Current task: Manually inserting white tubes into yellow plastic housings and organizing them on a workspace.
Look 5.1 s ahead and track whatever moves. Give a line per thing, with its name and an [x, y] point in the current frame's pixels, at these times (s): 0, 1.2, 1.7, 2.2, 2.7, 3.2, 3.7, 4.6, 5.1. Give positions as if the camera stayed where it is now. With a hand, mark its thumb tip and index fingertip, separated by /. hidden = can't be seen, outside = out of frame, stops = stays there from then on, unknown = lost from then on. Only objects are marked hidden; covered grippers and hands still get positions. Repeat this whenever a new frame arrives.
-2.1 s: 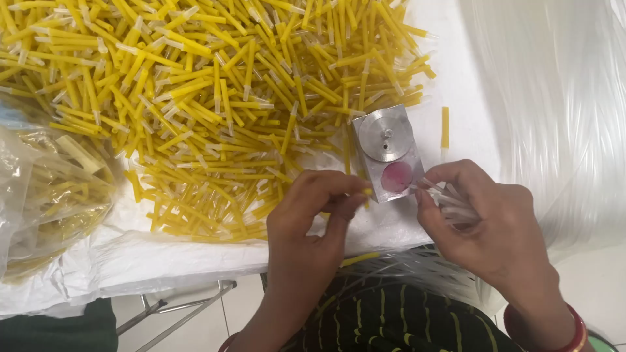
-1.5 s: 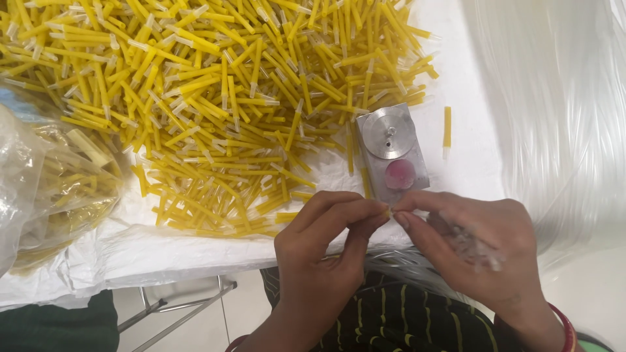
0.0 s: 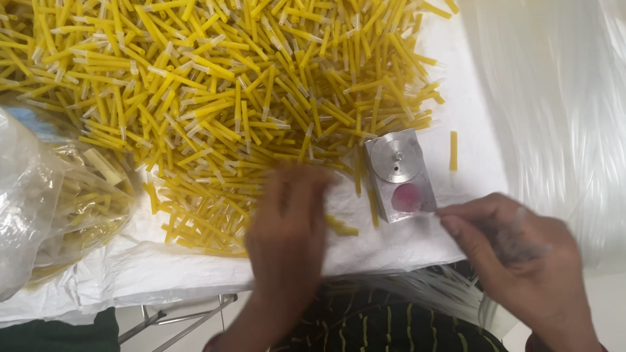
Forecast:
bundle of translucent white tubes: [514, 240] [452, 272] [474, 272] [450, 246] [444, 264] [408, 314] [489, 241] [493, 284] [450, 284]
left hand: [323, 191]/[325, 177] [364, 250]/[374, 238] [378, 253]/[376, 237] [367, 252]/[381, 238] [368, 263]/[379, 247] [360, 308]/[382, 291] [299, 227]/[310, 203] [377, 261]/[373, 247] [360, 261]/[370, 245]
right hand: [454, 229]/[446, 218] [394, 251]/[394, 236] [400, 248]/[402, 233] [397, 247]/[393, 238] [392, 263]/[381, 257] [404, 313]/[365, 273] [445, 227]/[451, 211] [408, 258]/[415, 246] [394, 259]/[393, 240]

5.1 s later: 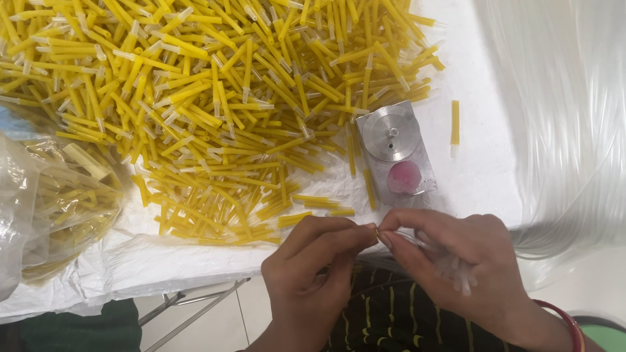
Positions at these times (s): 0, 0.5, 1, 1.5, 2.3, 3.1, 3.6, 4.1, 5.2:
bundle of translucent white tubes: [452, 266] [487, 278] [453, 265] [426, 301] [475, 279] [496, 212] [499, 216] [507, 220] [461, 244]
left hand: [357, 242]/[366, 226] [361, 242]/[370, 226] [361, 252]/[371, 237] [375, 300]/[381, 259] [345, 308]/[345, 310] [271, 216]/[283, 174] [286, 179]/[298, 159] [304, 207]/[325, 187] [359, 237]/[372, 222]
right hand: [393, 240]/[392, 220] [400, 245]/[396, 235] [386, 248]/[379, 240] [407, 286]/[404, 273] [420, 270]/[411, 254] [446, 191]/[451, 176] [444, 192]/[448, 175] [445, 190]/[452, 180] [393, 234]/[386, 232]

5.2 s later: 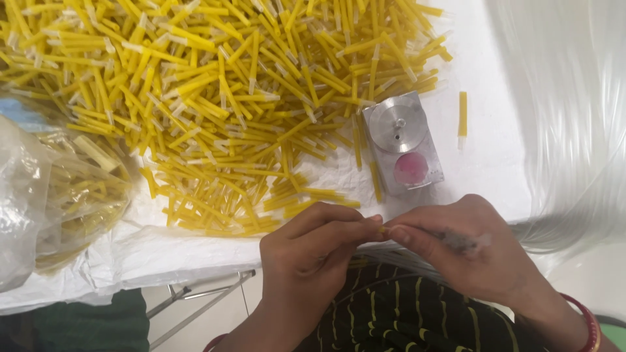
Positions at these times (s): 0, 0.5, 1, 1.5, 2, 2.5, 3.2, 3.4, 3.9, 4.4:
bundle of translucent white tubes: [464, 242] [446, 252] [515, 215] [512, 235] [489, 246] [440, 239] [433, 242] [425, 282] [525, 230] [488, 203]
yellow plastic housing: hidden hidden hidden [364, 210] [382, 221] [378, 217] hidden hidden hidden hidden
left hand: [362, 235]/[375, 220] [389, 301]/[385, 248] [279, 144]/[286, 123] [348, 216]/[355, 195] [379, 230]/[372, 216] [357, 233]/[370, 216] [370, 271]/[363, 219] [403, 265]/[414, 241] [327, 163]/[346, 136] [315, 158]/[317, 131]
right hand: [395, 233]/[389, 231] [430, 242]/[417, 190] [455, 206]/[451, 189] [438, 213]/[436, 194] [418, 217]/[427, 203] [390, 227]/[391, 212] [435, 245]/[411, 171] [430, 280]/[415, 238] [466, 209]/[473, 193] [447, 189]/[453, 169]

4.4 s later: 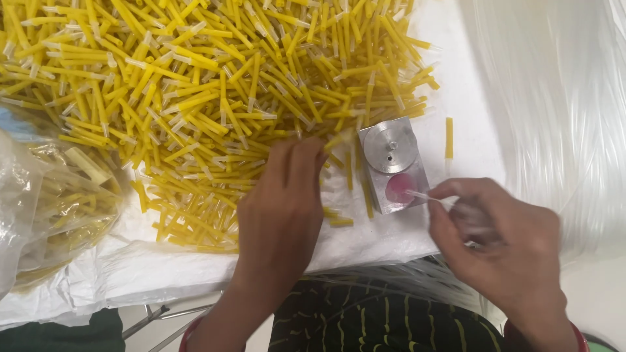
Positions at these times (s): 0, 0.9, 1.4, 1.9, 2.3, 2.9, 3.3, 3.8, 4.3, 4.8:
bundle of translucent white tubes: [471, 219] [464, 271] [455, 252] [420, 302] [518, 240] [505, 254] [470, 266] [445, 260] [488, 280] [465, 218]
yellow plastic housing: [331, 145] [375, 233] [383, 239] hidden hidden hidden hidden hidden hidden hidden
yellow plastic housing: hidden hidden hidden hidden hidden [375, 225] [378, 235] [382, 242] hidden hidden
left hand: [307, 174]/[310, 149] [371, 242]/[369, 227] [363, 243]/[373, 228] [384, 300]/[385, 262] [355, 166]/[336, 167] [373, 232]/[371, 218] [370, 237]/[369, 224] [365, 250]/[375, 237] [365, 263]/[373, 242] [305, 185]/[314, 170]
right hand: [433, 205]/[439, 187] [399, 239]/[404, 222] [399, 247]/[389, 235] [408, 288]/[388, 256] [462, 214]/[463, 202] [422, 229]/[426, 212] [400, 241]/[398, 223] [389, 248]/[382, 242] [430, 260]/[422, 239] [438, 218]/[440, 190]

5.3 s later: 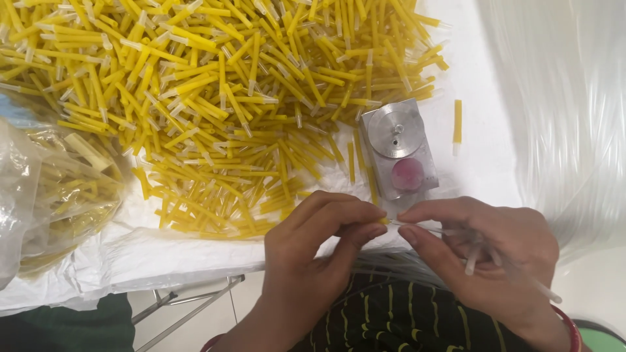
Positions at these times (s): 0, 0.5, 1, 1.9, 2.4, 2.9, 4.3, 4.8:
bundle of translucent white tubes: [484, 251] [458, 258] [458, 243] [502, 233] [491, 220] [479, 256] [457, 256] [502, 233]
yellow plastic housing: hidden hidden hidden hidden [364, 190] [384, 217] hidden hidden
left hand: [374, 225]/[373, 212] [355, 230]/[368, 217] [353, 233]/[370, 220] [304, 152]/[288, 156] [354, 192]/[344, 177] [376, 221]/[375, 208] [337, 273]/[345, 265] [362, 200]/[360, 173]
right hand: [409, 227]/[413, 208] [398, 239]/[394, 219] [391, 235]/[385, 227] [450, 211]/[449, 200] [441, 199]/[443, 179] [407, 219]/[409, 204] [448, 254]/[424, 243] [448, 216]/[443, 200]

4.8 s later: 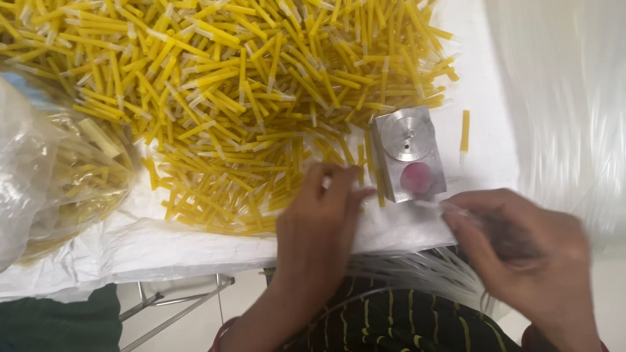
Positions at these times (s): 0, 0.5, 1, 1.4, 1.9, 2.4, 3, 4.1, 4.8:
bundle of translucent white tubes: [509, 240] [507, 248] [498, 260] [471, 244] [440, 278] [519, 223] [495, 242] [426, 286] [531, 214]
yellow plastic housing: hidden [395, 207] [406, 217] [398, 225] hidden hidden hidden hidden hidden
yellow plastic housing: hidden hidden hidden hidden hidden [357, 208] [393, 212] hidden hidden
left hand: [373, 201]/[372, 175] [391, 215]/[389, 197] [401, 223]/[399, 211] [380, 229]/[391, 217] [401, 295]/[403, 252] [361, 232]/[354, 235] [388, 218]/[386, 201] [418, 320]/[415, 266] [342, 180]/[340, 164]
right hand: [456, 221]/[451, 205] [443, 219]/[442, 198] [427, 226]/[431, 211] [412, 229]/[404, 221] [432, 265]/[410, 225] [468, 211]/[469, 193] [423, 222]/[432, 203] [424, 272]/[395, 222] [455, 199]/[456, 181]

